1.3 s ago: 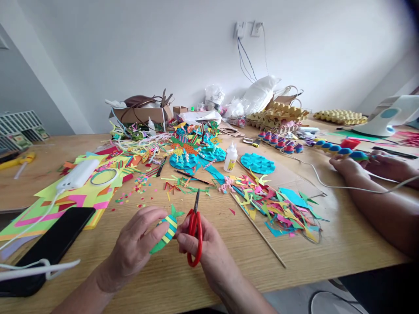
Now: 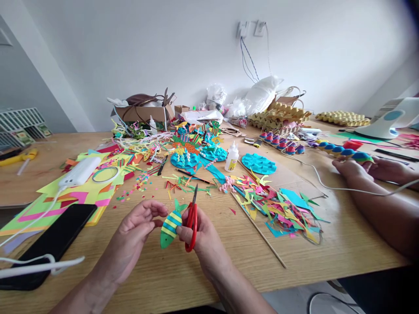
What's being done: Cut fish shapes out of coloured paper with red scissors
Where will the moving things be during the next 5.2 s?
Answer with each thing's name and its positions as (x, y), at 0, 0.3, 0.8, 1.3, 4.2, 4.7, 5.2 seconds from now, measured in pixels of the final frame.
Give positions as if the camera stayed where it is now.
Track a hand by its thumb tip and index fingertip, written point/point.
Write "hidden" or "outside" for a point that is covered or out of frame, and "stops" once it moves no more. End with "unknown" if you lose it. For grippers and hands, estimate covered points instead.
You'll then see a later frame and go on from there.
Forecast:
red scissors: (192, 219) (186, 227) (192, 236) (203, 236) hidden hidden hidden
green striped paper fish: (171, 225) (167, 236) (120, 221) (92, 235) (95, 233) stops
left hand: (157, 221)/(163, 210) (164, 225)/(167, 212) (124, 212)/(131, 197) (94, 224)/(112, 211) (134, 156)/(134, 153) (131, 148)/(131, 145) (168, 155)/(170, 149)
right hand: (176, 229)/(184, 219) (174, 241)/(179, 229) (179, 244)/(182, 241) (190, 243)/(193, 242) unknown

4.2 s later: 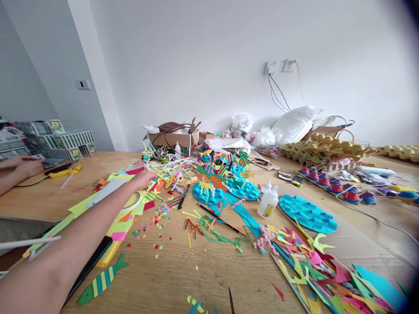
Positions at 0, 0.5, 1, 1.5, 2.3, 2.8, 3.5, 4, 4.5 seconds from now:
red scissors: hidden hidden hidden (249, 298) (243, 294) (240, 297) outside outside outside
yellow paper fish with red and green stripes: hidden hidden (188, 213) (213, 276) (206, 281) (199, 280) (189, 290) (196, 291) (200, 292)
left hand: (157, 182)/(158, 178) (156, 174)/(156, 171) (195, 196)/(197, 187) (220, 250)/(223, 234) (196, 276)/(216, 286) (213, 287)/(209, 280) (200, 292)/(196, 282) (213, 295)/(204, 280) (217, 297)/(208, 283)

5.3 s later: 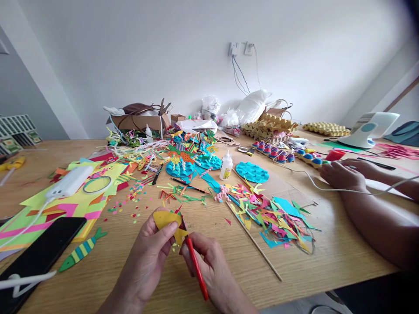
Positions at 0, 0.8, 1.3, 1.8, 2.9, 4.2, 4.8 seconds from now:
red scissors: (192, 255) (195, 257) (194, 256) (194, 259) (193, 263) stops
yellow paper fish with red and green stripes: (169, 223) (170, 224) (171, 225) (169, 226) (164, 226) (168, 234) (167, 234)
left hand: (179, 222)/(174, 218) (181, 223)/(176, 219) (182, 224)/(176, 220) (179, 227)/(175, 224) (174, 227)/(171, 225) (178, 233)/(178, 232) (178, 234)/(177, 233)
right hand: (183, 245)/(190, 263) (184, 246)/(190, 264) (184, 245)/(192, 264) (184, 250)/(192, 270) (183, 253)/(198, 273) (184, 255)/(193, 273) (183, 256)/(194, 274)

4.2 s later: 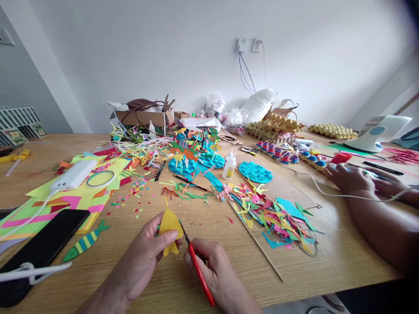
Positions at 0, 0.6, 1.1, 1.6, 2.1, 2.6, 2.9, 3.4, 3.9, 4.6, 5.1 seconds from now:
red scissors: (195, 261) (195, 260) (198, 222) (198, 216) (198, 221) (193, 251) (191, 254) stops
yellow paper fish with red and green stripes: (171, 229) (170, 229) (176, 233) (177, 228) (176, 218) (168, 220) (169, 217) (172, 219) (173, 221) (171, 222) (174, 224)
left hand: (182, 230)/(181, 229) (181, 230)/(180, 229) (185, 240)/(188, 237) (174, 232)/(174, 220) (176, 223)/(178, 214) (172, 221)/(172, 208) (176, 216)/(173, 208) (178, 220)/(176, 212) (179, 223)/(177, 214) (177, 223)/(179, 213) (179, 225)/(179, 217)
right hand: (186, 251)/(195, 269) (185, 252)/(196, 270) (186, 235)/(188, 223) (188, 232)/(188, 217) (181, 233)/(187, 218) (185, 239)/(190, 256) (182, 246)/(188, 264) stops

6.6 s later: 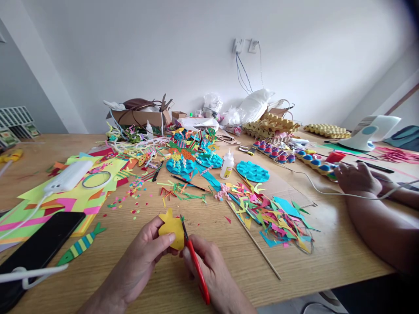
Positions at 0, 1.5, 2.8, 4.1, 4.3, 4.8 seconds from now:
yellow paper fish with red and green stripes: (172, 231) (167, 231) (166, 234) (165, 234) (162, 234) (83, 230)
left hand: (179, 234)/(181, 228) (172, 232)/(174, 225) (171, 237)/(172, 235) (169, 237)/(171, 235) (165, 236)/(168, 233) (90, 223)/(93, 226)
right hand: (182, 245)/(184, 266) (185, 252)/(197, 271) (185, 256)/(198, 275) (183, 255)/(197, 277) (183, 257)/(197, 275) (185, 256)/(198, 273)

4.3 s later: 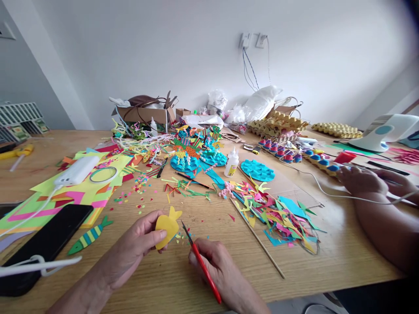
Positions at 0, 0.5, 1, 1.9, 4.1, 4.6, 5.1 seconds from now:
red scissors: (199, 259) (201, 260) (200, 261) (188, 256) hidden hidden (217, 238)
yellow paper fish with red and green stripes: (167, 229) (91, 223) (93, 250) (101, 247) stops
left hand: (171, 231)/(173, 229) (98, 216)/(101, 219) (80, 259)/(93, 250) unknown
right hand: (188, 252)/(201, 270) (190, 251)/(203, 268) (188, 255)/(202, 269) (182, 253)/(194, 264) unknown

